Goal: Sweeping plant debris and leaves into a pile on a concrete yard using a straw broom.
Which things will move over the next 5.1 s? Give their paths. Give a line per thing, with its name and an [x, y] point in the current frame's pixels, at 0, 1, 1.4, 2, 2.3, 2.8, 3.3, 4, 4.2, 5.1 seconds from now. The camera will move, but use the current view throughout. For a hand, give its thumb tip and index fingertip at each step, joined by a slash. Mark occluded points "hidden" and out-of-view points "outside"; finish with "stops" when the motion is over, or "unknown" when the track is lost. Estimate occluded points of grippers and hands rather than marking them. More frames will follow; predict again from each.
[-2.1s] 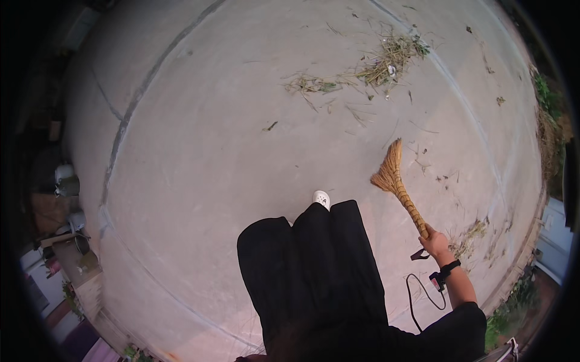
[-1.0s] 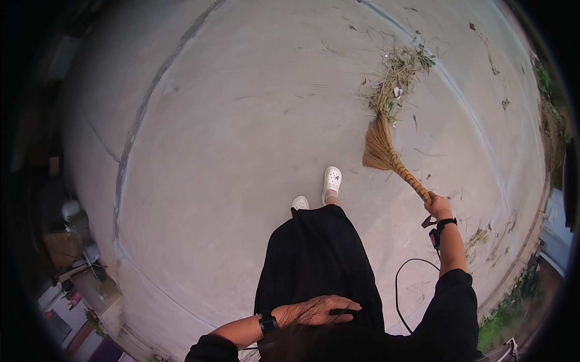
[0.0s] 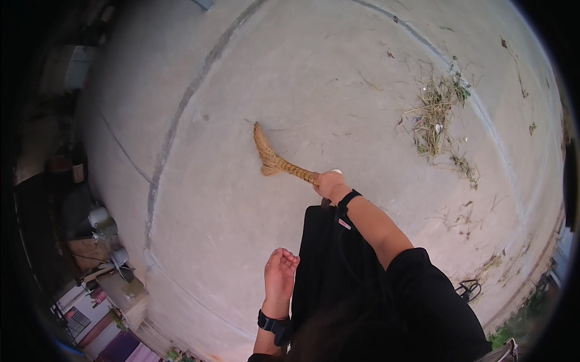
straw broom: [280, 164] [460, 169] [321, 154] [442, 150] [355, 134] [253, 125] [439, 79] [293, 62] [306, 59] [477, 35]
left hand: [280, 249]/[285, 254] [342, 196]/[348, 203] [328, 185]/[334, 191] [361, 199]/[371, 202] [334, 172]/[344, 180] [280, 136]/[290, 133] [458, 110]/[458, 113] [326, 77]/[334, 75] [332, 73]/[339, 68] [484, 50]/[487, 55]
right hand: [317, 184]/[319, 179] [481, 213]/[486, 202] [379, 186]/[376, 169] [460, 176]/[462, 169] [417, 177]/[418, 157] [285, 138]/[287, 136] [456, 119]/[460, 108] [334, 72]/[333, 71] [338, 63]/[338, 66] [482, 50]/[489, 53]

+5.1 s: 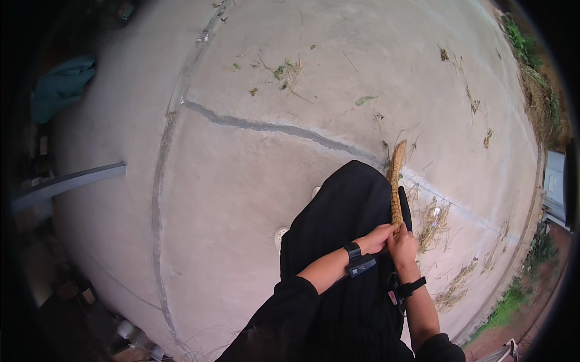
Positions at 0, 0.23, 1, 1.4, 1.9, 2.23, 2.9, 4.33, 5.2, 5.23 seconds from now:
straw broom: [395, 186] [330, 152] [203, 169] [324, 77] [308, 63] [176, 73] [255, 18] outside outside outside
left hand: [397, 223]/[401, 225] [369, 225]/[374, 223] [204, 221]/[211, 217] [209, 164]/[217, 160] [296, 93]/[308, 98] [212, 82]/[223, 86] [168, 77]/[177, 76] [174, 7]/[178, 7] unknown
right hand: [391, 231]/[404, 222] [367, 237]/[378, 220] [243, 170]/[247, 169] [368, 100]/[369, 95] [358, 98]/[361, 85] [221, 78]/[224, 70] [292, 13]/[300, 15] outside outside outside

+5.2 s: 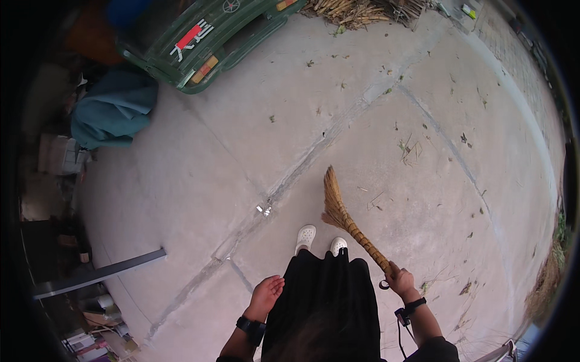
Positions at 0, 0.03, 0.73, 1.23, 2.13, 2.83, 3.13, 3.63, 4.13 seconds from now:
straw broom: [348, 224] [341, 223] [445, 250] [278, 141] [428, 140] [263, 71] [253, 61] [321, 31] [430, 95]
right hand: [387, 273]/[392, 260] [383, 268]/[387, 255] [447, 253]/[449, 260] [340, 179]/[351, 173] [436, 154]/[441, 160] [315, 92]/[317, 83] [265, 67]/[267, 63] [332, 48]/[338, 47] [431, 107]/[436, 113]

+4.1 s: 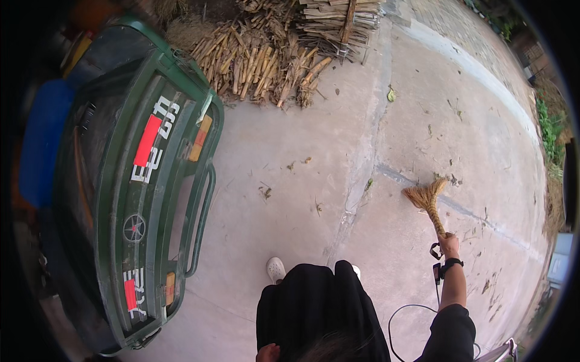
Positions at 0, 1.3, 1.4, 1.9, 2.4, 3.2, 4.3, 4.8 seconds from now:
straw broom: [430, 207] [363, 205] [407, 211] [342, 249] [338, 249] [465, 201] [469, 129] [450, 71]
left hand: [270, 348]/[274, 344] [263, 360]/[268, 356] [267, 357]/[273, 354] [268, 350]/[271, 347] [288, 322]/[289, 322] [352, 272]/[354, 272] [386, 157]/[387, 162] [419, 91]/[420, 95]
right hand: [436, 232]/[440, 231] [394, 236]/[398, 226] [427, 237]/[431, 232] [407, 298]/[411, 284] [365, 269]/[364, 268] [482, 243]/[485, 237] [483, 143]/[485, 146] [477, 96]/[477, 97]

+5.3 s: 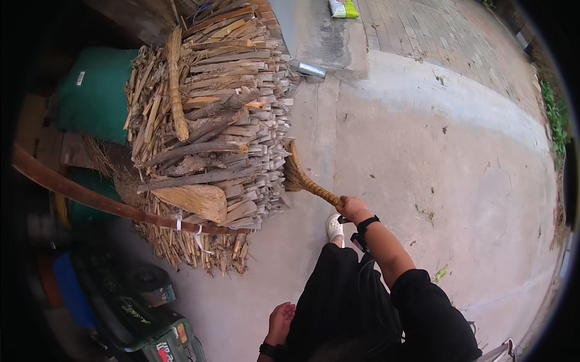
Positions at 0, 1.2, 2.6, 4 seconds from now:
straw broom: [305, 183] [329, 96] [317, 83] [366, 78]
left hand: [288, 307]/[292, 306] [334, 245]/[333, 245] [314, 153]/[319, 155] [341, 161]/[342, 163]
right hand: [338, 209]/[342, 202] [356, 118]/[358, 117] [346, 102]/[348, 100] [405, 85]/[406, 85]

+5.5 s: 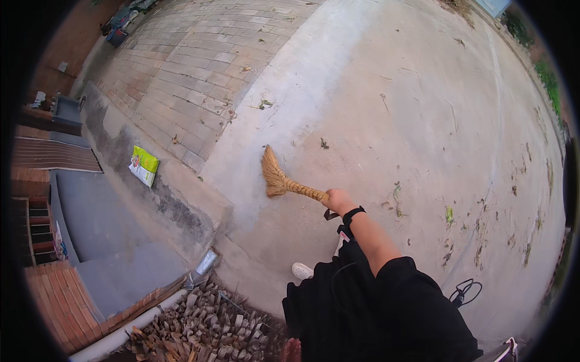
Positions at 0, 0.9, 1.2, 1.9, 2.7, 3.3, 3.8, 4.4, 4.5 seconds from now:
straw broom: [289, 186] [316, 235] [370, 208] [439, 251] [419, 234] [450, 178] [424, 291] [436, 299] [441, 295]
left hand: [281, 344]/[286, 344] [290, 316]/[294, 314] [286, 312]/[290, 310] [335, 239]/[337, 240] [353, 139]/[352, 146] [370, 118]/[369, 125] [388, 115]/[386, 123] [441, 137]/[436, 142] [447, 147]/[442, 153]
right hand: [326, 200]/[330, 197] [353, 253]/[355, 246] [405, 230]/[407, 225] [427, 303]/[425, 306] [405, 208]/[401, 208] [427, 227]/[425, 230] [417, 287]/[413, 289] [432, 302]/[429, 302] [438, 296]/[435, 296]

